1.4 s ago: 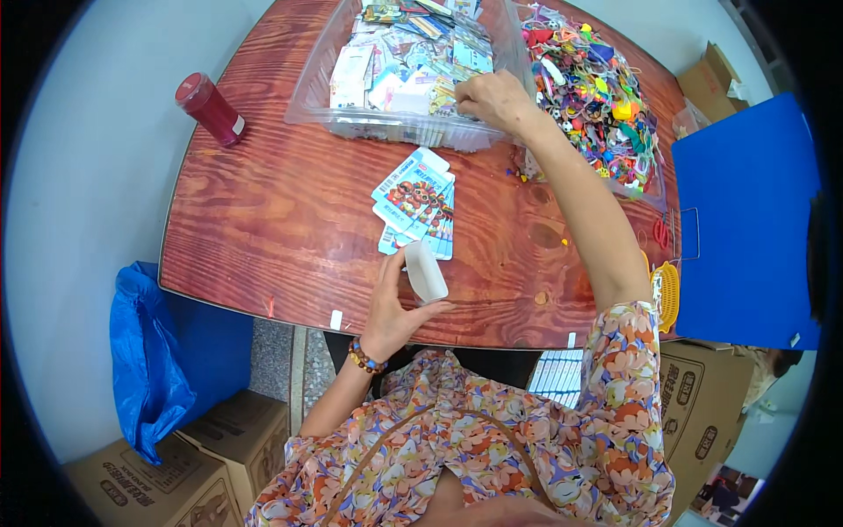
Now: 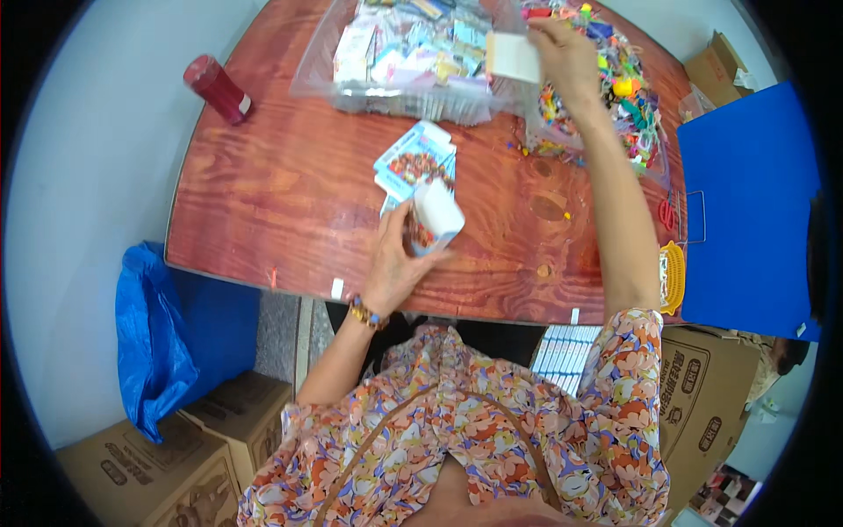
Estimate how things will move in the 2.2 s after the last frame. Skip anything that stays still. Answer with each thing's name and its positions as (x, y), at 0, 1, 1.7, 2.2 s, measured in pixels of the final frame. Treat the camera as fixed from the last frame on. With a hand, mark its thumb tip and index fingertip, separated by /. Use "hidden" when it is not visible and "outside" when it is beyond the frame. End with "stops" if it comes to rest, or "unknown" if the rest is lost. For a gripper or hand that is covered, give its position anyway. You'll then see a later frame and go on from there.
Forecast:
small blue cartoon-printed box: (433, 220) (488, 220) (501, 229) (512, 220)
white card packet with tan edge: (514, 57) (496, 215) (510, 224) (520, 215)
left hand: (452, 253)/(415, 198) (478, 254)/(465, 189) (492, 259)/(484, 200) (501, 252)/(495, 189)
right hand: (537, 34)/(535, 24) (541, 213)/(536, 187) (572, 110)/(571, 109) (571, 114)/(573, 113)

